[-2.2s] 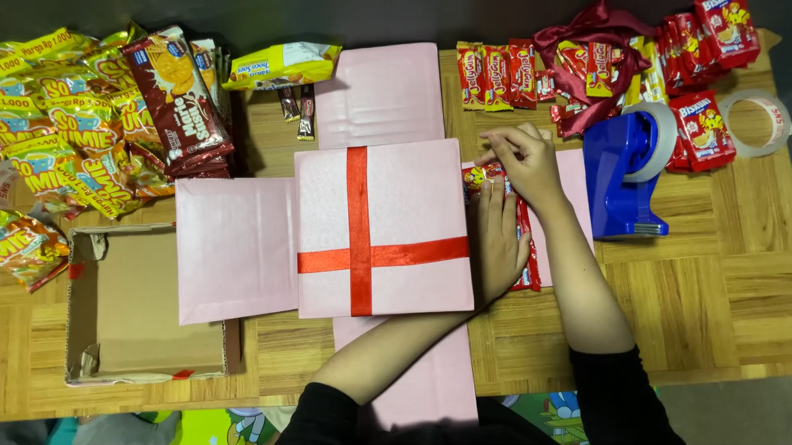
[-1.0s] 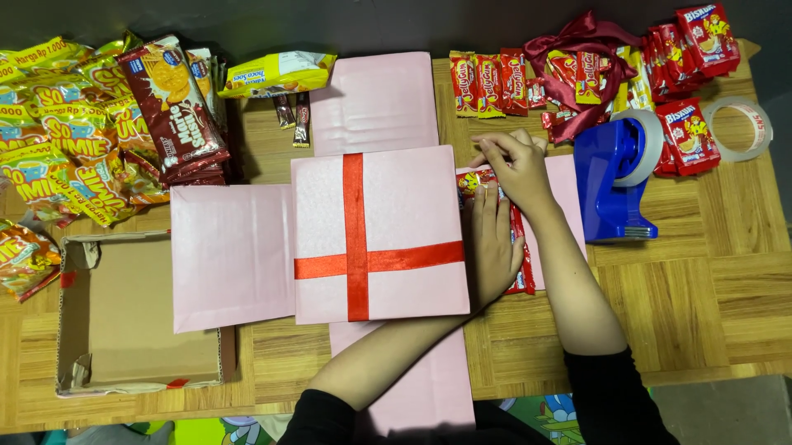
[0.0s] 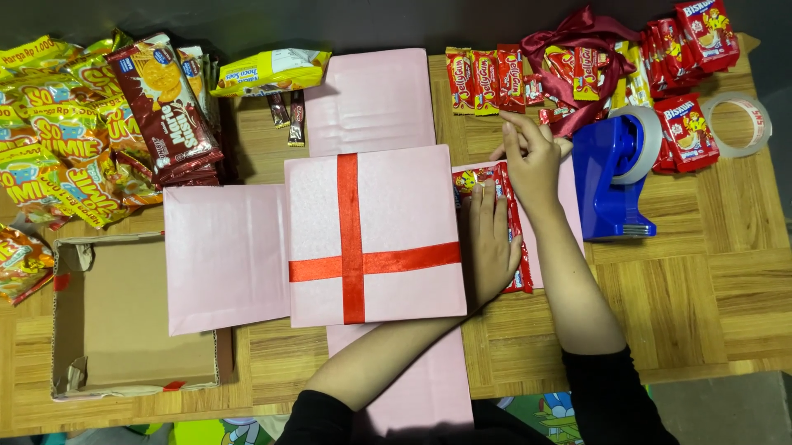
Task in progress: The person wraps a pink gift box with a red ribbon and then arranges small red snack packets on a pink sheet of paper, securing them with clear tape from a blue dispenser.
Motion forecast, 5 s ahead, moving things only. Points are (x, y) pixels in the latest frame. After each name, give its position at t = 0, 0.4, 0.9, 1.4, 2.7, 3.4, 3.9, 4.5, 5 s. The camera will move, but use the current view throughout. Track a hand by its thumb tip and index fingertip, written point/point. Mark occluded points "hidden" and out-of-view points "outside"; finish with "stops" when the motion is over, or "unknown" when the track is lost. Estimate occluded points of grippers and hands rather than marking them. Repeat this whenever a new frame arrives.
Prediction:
right hand: (506, 121)/(497, 112) (508, 120)/(500, 111) (510, 121)/(500, 119) (498, 125)/(501, 158) (504, 125)/(497, 159) (498, 124)/(493, 158) (503, 123)/(502, 157) (500, 129)/(492, 146) (472, 154)/(475, 170)

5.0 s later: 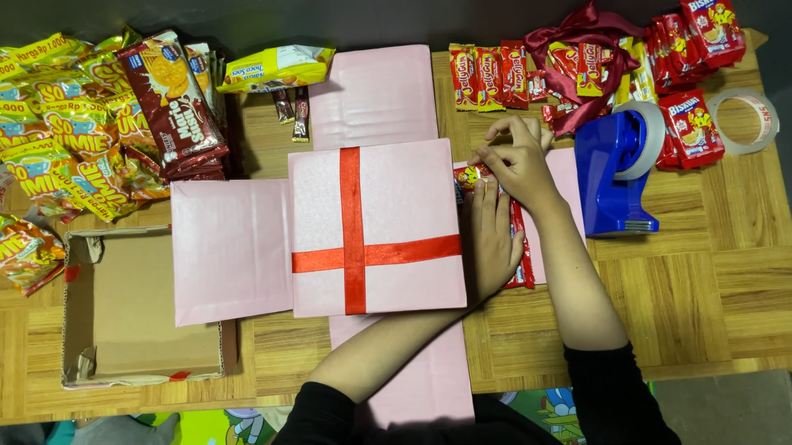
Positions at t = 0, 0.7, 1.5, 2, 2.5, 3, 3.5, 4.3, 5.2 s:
left hand: (524, 229)/(509, 191) (522, 228)/(506, 192) (511, 226)/(503, 193) (507, 206)/(507, 185) (508, 211)/(508, 185) (508, 209)/(508, 184) (509, 204)/(508, 182) (493, 283)/(496, 256) (561, 202)/(557, 180)
right hand: (474, 148)/(477, 165) (478, 145)/(466, 149) (531, 164)/(518, 145) (516, 295)/(512, 289) (506, 293)/(497, 283) (500, 290)/(497, 283) (496, 295)/(503, 293) (516, 229)/(518, 236) (710, 105)/(705, 91)

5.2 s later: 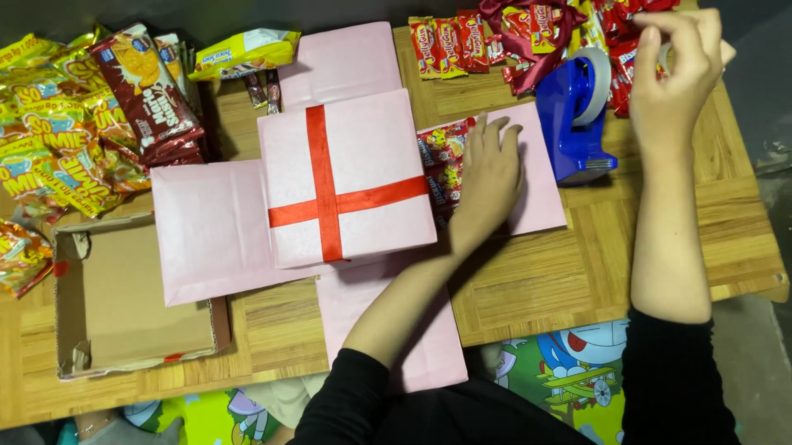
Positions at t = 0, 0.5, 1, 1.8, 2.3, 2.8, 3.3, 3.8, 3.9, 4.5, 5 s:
red Biskuat snack packet: hidden outside outside (505, 118) (499, 121) (500, 118) (484, 119) (499, 121) stops
red Biskuat snack packet: hidden hidden hidden outside outside outside outside outside outside (545, 60) (509, 150)
left hand: (523, 149)/(516, 129) (511, 152)/(497, 120) (509, 158)/(498, 126) (495, 166)/(472, 130) (492, 165)/(485, 130) (491, 165)/(485, 130) (550, 118)/(539, 85) (610, 59)/(598, 25) (615, 60)/(603, 24) (539, 180)/(543, 150) (505, 207)/(503, 198)
right hand: (639, 35)/(633, 22) outside outside (527, 132)/(504, 102) (521, 135)/(499, 105) (516, 136)/(501, 101) (638, 18)/(635, 4) outside outside (541, 81)/(552, 29) (502, 131)/(513, 96)

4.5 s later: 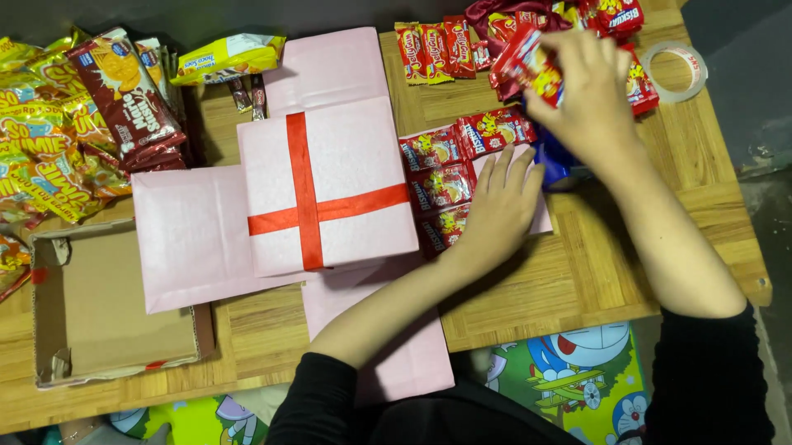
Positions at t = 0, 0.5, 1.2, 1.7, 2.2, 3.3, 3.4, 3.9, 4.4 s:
red Biskuat snack packet: (537, 72) (501, 162) (502, 178) (497, 187) (500, 170) stops
left hand: (532, 193)/(535, 162) (497, 218)/(495, 209) (499, 238)/(500, 229) (497, 232)/(498, 221) (500, 238)/(506, 231) (490, 227)/(497, 201) (490, 228)/(496, 201) (493, 217)/(492, 209) (540, 221)/(559, 180)
right hand: (534, 92)/(544, 40) (495, 141)/(506, 106) (513, 161)/(497, 148) (507, 178)/(482, 165) (520, 178)/(506, 145) (480, 137)/(481, 113) (480, 138)/(482, 113) (588, 127)/(593, 110) (575, 153)/(593, 136)

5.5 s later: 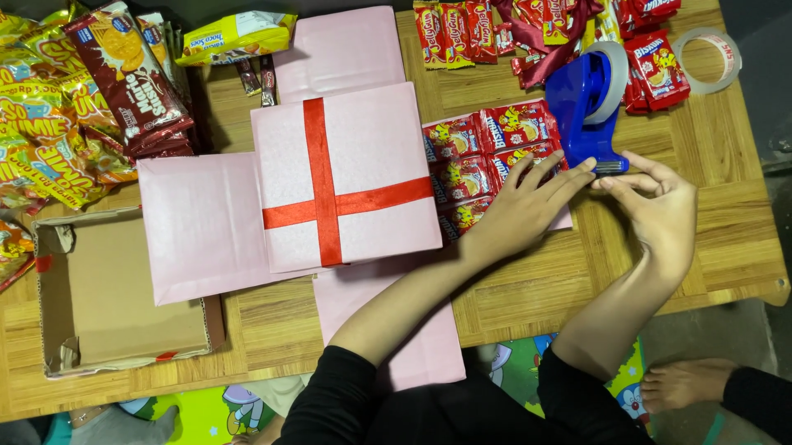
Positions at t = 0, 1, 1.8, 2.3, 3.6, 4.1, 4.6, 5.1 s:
piece of clear tape: (598, 180) (546, 131) (528, 140) (526, 139) (525, 141) (526, 137) hidden hidden
left hand: (559, 203)/(587, 169) (530, 166)/(511, 125) stops
right hand: (608, 182)/(624, 154) (543, 134)/(547, 132) (535, 135)/(549, 113) (532, 137)/(545, 119) (522, 147)/(535, 114) (526, 136)/(531, 113) (544, 150)/(525, 134) (627, 135)/(610, 106)

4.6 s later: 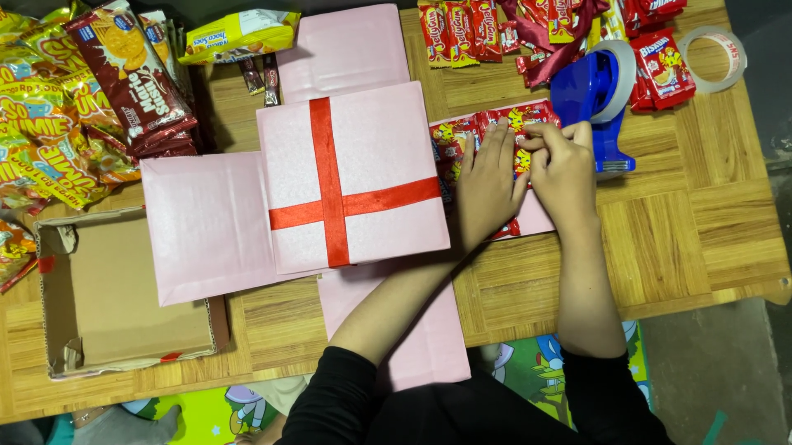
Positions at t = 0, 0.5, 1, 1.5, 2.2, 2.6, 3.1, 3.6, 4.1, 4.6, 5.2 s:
piece of clear tape: hidden hidden hidden hidden (606, 194) (620, 164) (530, 87) (517, 99) (511, 98) (512, 96) (509, 102)
right hand: (546, 152)/(527, 137) (630, 138)/(614, 110) (616, 145)/(631, 128) (617, 148)/(649, 130) (608, 183)/(629, 152) (636, 164)/(650, 142) (537, 86)/(539, 85) (524, 97)/(529, 69) (517, 103)/(540, 68) (517, 103)/(536, 71) (516, 104)/(535, 61)

